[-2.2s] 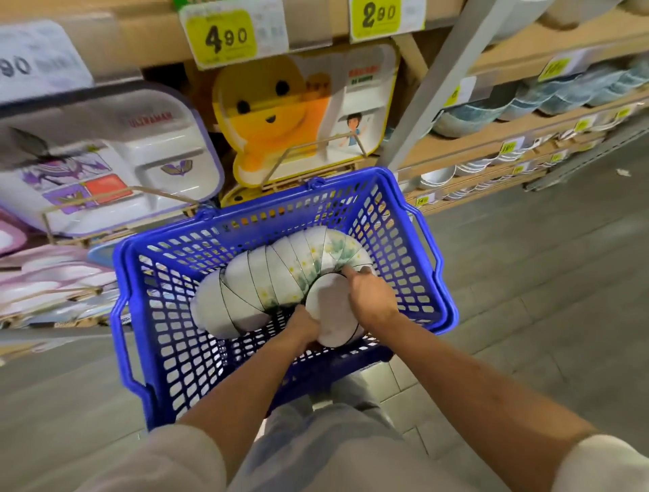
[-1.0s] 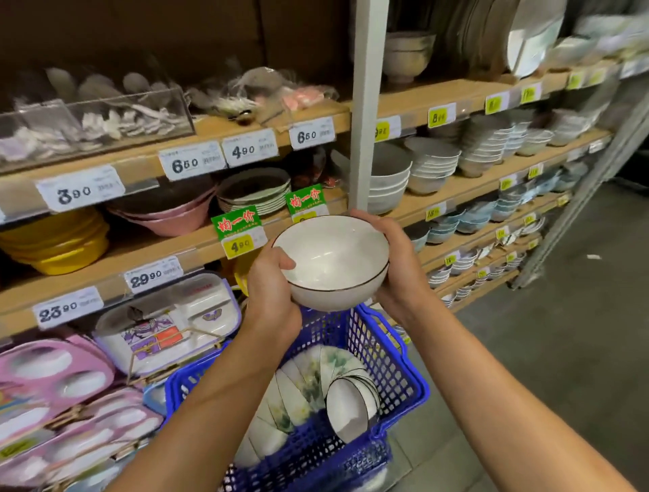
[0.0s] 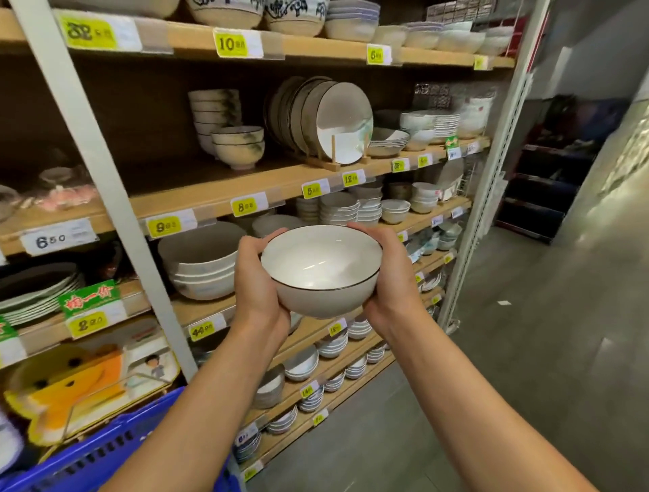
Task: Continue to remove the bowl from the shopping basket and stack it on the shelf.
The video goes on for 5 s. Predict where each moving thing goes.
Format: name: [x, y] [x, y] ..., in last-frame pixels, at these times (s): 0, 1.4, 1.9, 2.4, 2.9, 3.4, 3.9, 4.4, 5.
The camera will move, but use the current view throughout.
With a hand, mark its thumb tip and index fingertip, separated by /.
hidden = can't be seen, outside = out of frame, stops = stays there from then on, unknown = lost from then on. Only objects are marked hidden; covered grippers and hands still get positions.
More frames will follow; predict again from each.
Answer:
white floral bowl with dark rim: [321, 270] [267, 166] [266, 166] [269, 166] [267, 164] [258, 123] [236, 109] [236, 124] [236, 126]
left hand: [270, 238]/[295, 228] [241, 155]/[249, 149] [258, 157]/[237, 153] [249, 152]/[238, 155] [247, 150]/[244, 153] [249, 114]/[229, 111] [223, 96]/[220, 98] [223, 118]/[223, 122] [225, 121]/[226, 121]
right hand: [361, 227]/[341, 225] [284, 151]/[272, 144] [286, 142]/[278, 146] [281, 147]/[275, 147] [291, 152]/[282, 149] [281, 113]/[273, 112] [253, 101]/[246, 99] [251, 118]/[244, 114] [253, 122]/[245, 119]

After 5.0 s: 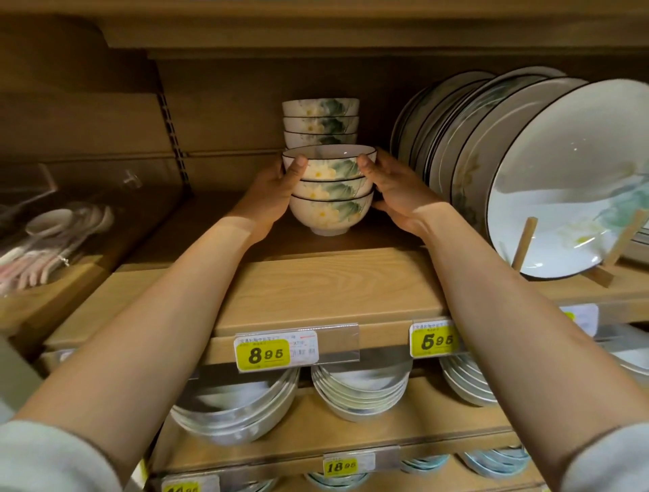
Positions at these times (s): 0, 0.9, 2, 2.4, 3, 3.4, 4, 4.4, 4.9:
left hand: [306, 157]/[313, 155] [267, 162]/[264, 156] unknown
right hand: [357, 161]/[349, 152] [400, 161]/[392, 153] outside outside outside outside outside outside outside

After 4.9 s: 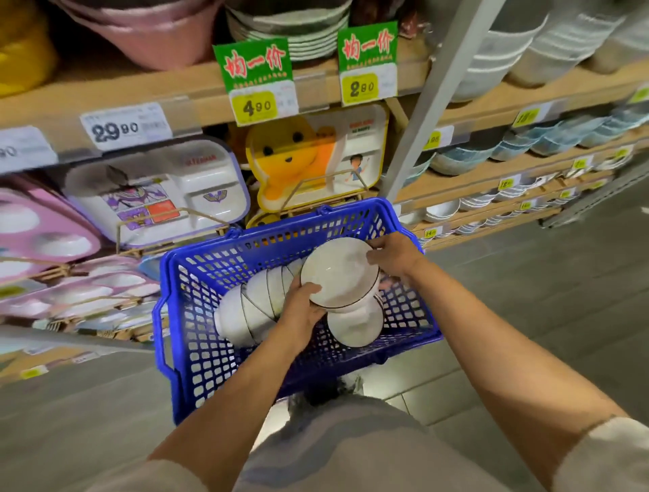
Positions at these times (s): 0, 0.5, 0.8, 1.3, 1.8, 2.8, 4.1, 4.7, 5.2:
white floral bowl with dark rim: [341, 274] [311, 185] [332, 157] outside outside outside outside outside outside
left hand: [320, 289]/[316, 266] [268, 197]/[265, 144] [268, 160]/[278, 97] [586, 73]/[626, 57] outside outside outside outside outside
right hand: [370, 258]/[361, 256] [351, 141]/[335, 136] [402, 67]/[355, 65] outside outside outside outside outside outside

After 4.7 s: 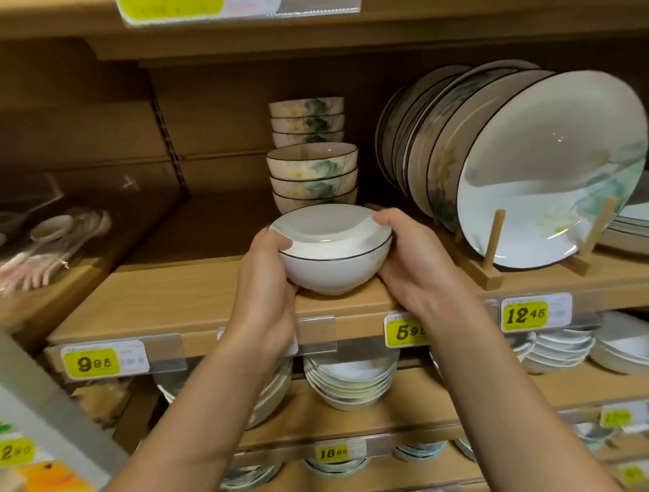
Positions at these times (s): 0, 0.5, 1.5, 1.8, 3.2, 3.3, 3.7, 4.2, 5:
white floral bowl with dark rim: [332, 248] [318, 253] [298, 117] [303, 107] [308, 141] [307, 140] [291, 139] stops
left hand: [287, 244]/[299, 224] [273, 238]/[290, 225] [264, 118]/[259, 106] [270, 99]/[274, 88] [284, 147]/[290, 142] [284, 147]/[290, 143] [258, 138]/[258, 140] [167, 262]/[207, 263] unknown
right hand: [367, 223]/[353, 216] [372, 226]/[365, 209] [342, 116]/[340, 95] [333, 102]/[332, 85] [332, 147]/[330, 130] [331, 146]/[329, 130] [345, 133]/[362, 126] [372, 242]/[357, 234] outside

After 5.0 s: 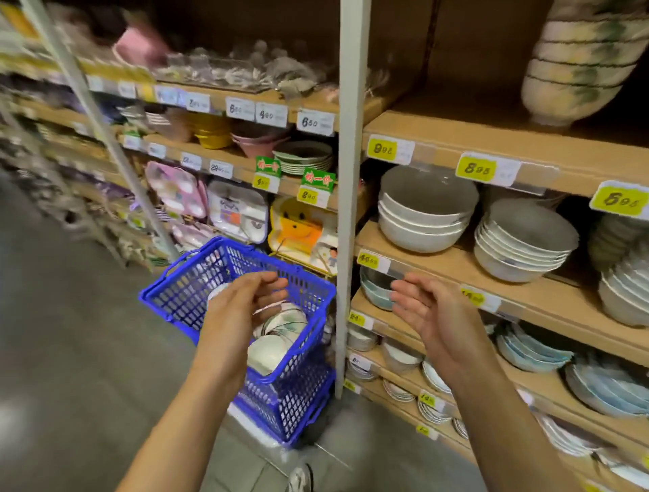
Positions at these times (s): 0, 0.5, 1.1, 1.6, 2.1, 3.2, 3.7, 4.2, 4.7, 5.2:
white floral bowl with dark rim: [268, 355] [268, 355] [268, 355] [268, 355] [263, 355] [266, 362] [264, 340] [261, 260] [239, 182] [247, 189]
left hand: [256, 278]/[276, 278] [126, 304]/[143, 301] [148, 277]/[157, 278] [207, 256]/[213, 258] [245, 311]/[243, 320] [244, 349]/[252, 351] [237, 328]/[248, 329] [234, 249]/[235, 259] [215, 153]/[234, 146] [231, 146]/[258, 154]
right hand: [418, 279]/[401, 277] [274, 310]/[262, 312] [258, 309]/[250, 307] [269, 301]/[267, 303] [276, 352]/[281, 362] [280, 372]/[289, 377] [278, 336]/[287, 339] [278, 254]/[278, 240] [261, 177]/[264, 171] [273, 184]/[275, 178]

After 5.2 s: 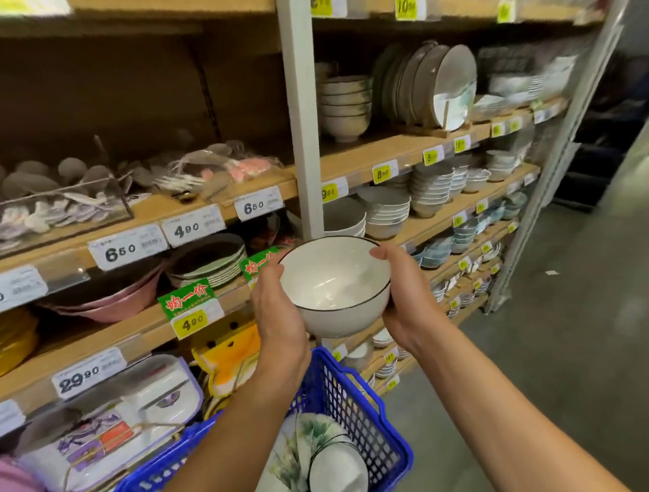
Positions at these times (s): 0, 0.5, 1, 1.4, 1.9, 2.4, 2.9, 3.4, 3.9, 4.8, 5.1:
white floral bowl with dark rim: [334, 285] [526, 213] [540, 160] [468, 122] [424, 110] [408, 118] [408, 117] [412, 115] [414, 113] [413, 112] [426, 103]
left hand: [278, 261]/[292, 252] [440, 195]/[465, 189] [464, 151]/[489, 146] [406, 113]/[425, 113] [376, 102]/[390, 104] [366, 115]/[365, 120] [370, 125]/[367, 124] [374, 120]/[372, 119] [373, 118]/[376, 116] [385, 117]/[375, 115] [402, 125]/[398, 107]
right hand: [370, 252]/[353, 250] [526, 182]/[494, 193] [540, 141]/[504, 155] [468, 110]/[450, 116] [418, 101]/[403, 105] [398, 115]/[385, 117] [399, 112]/[389, 113] [406, 106]/[394, 112] [406, 109]/[398, 107] [401, 108]/[388, 113] [421, 128]/[398, 116]

